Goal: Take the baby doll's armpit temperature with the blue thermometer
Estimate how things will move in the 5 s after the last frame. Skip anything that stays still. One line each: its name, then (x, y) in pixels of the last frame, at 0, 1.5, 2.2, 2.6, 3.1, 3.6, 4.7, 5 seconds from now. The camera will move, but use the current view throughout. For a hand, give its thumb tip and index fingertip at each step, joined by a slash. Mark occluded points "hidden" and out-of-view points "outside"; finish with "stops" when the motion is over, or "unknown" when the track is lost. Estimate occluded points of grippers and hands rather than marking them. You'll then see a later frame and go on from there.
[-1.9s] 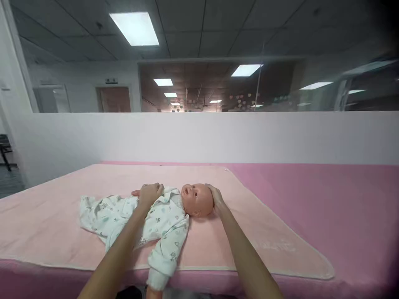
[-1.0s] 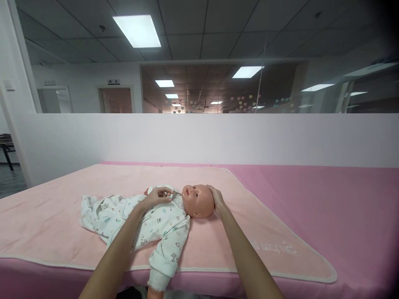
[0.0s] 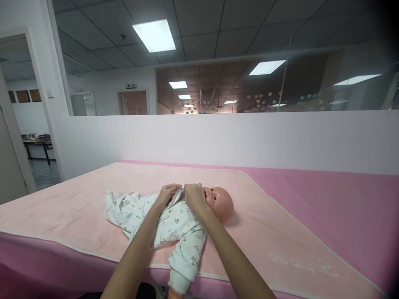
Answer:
left hand: (180, 186)/(181, 187) (184, 193)/(186, 193) (186, 197)/(187, 198) (186, 200)/(188, 198) (184, 204)/(188, 197) (184, 205)/(188, 198) (184, 201)/(186, 197) (184, 199)/(186, 197)
right hand: (188, 190)/(186, 192) (203, 207)/(201, 214) (189, 202)/(183, 201) (189, 202)/(185, 197) (189, 202)/(185, 196) (189, 201)/(186, 195) (189, 203)/(184, 198) (188, 203)/(182, 198)

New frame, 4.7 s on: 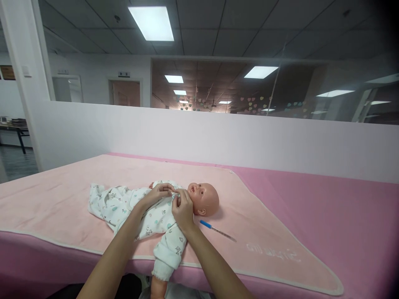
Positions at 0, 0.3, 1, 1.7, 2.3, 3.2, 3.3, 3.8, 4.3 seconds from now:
left hand: (173, 194)/(175, 191) (173, 193)/(175, 191) (166, 188)/(168, 189) (159, 198)/(158, 201) (160, 197)/(159, 201) (157, 200)/(160, 196) (158, 199)/(160, 195) (145, 198)/(144, 202) (140, 211)/(147, 201)
right hand: (178, 196)/(172, 192) (176, 197)/(171, 192) (164, 200)/(160, 198) (165, 199)/(162, 198) (163, 199)/(162, 199) (160, 201)/(158, 196) (160, 202)/(157, 196) (145, 206)/(144, 204) (149, 202)/(148, 203)

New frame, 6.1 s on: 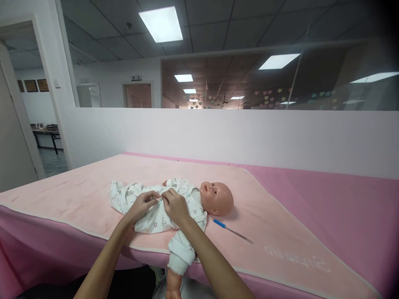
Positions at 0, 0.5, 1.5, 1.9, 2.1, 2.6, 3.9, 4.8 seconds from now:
blue thermometer: (232, 231) (232, 231) (245, 223) (235, 215) (245, 186) (228, 172) (225, 229) (227, 230)
left hand: (158, 200)/(160, 199) (159, 203)/(161, 204) (180, 185)/(180, 185) (178, 186)/(179, 186) (178, 186)/(179, 186) (177, 186)/(179, 186) (179, 186)/(181, 189) (189, 197)/(189, 196)
right hand: (165, 197)/(161, 198) (192, 209)/(188, 207) (255, 216)/(258, 232) (236, 204)/(246, 220) (258, 176)/(271, 196) (236, 153)/(257, 172) (230, 227)/(237, 238) (190, 190)/(183, 185)

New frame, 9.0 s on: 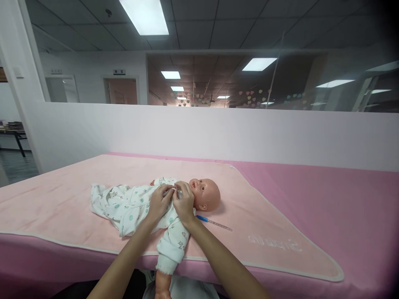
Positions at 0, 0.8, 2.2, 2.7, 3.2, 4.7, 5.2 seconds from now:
left hand: (173, 188)/(176, 188) (172, 189)/(174, 187) (154, 190)/(157, 190) (158, 194)/(159, 197) (157, 193)/(159, 194) (144, 196)/(143, 200) (145, 204)/(146, 203)
right hand: (178, 190)/(173, 184) (177, 190)/(171, 186) (166, 196)/(161, 191) (163, 196)/(162, 196) (161, 196)/(158, 196) (165, 195)/(164, 199) (165, 195)/(163, 198)

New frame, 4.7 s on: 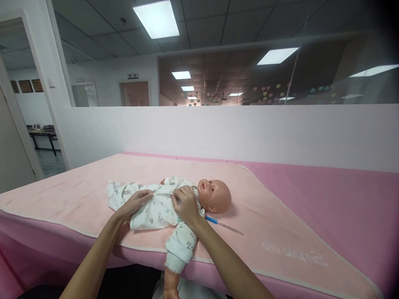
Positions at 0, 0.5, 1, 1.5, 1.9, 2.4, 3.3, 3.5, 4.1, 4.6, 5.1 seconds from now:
left hand: (154, 194)/(153, 199) (155, 203)/(156, 202) (154, 200)/(155, 201) (156, 203)/(160, 200) (155, 201)/(157, 200) (160, 191)/(157, 194) (184, 174)/(184, 180) (180, 172)/(181, 180) (174, 184)/(176, 182) (182, 177)/(176, 186) (180, 177)/(176, 186)
right hand: (174, 195)/(173, 198) (174, 195)/(172, 198) (173, 195)/(172, 197) (174, 195)/(172, 197) (174, 196)/(172, 198) (226, 227)/(222, 224) unknown

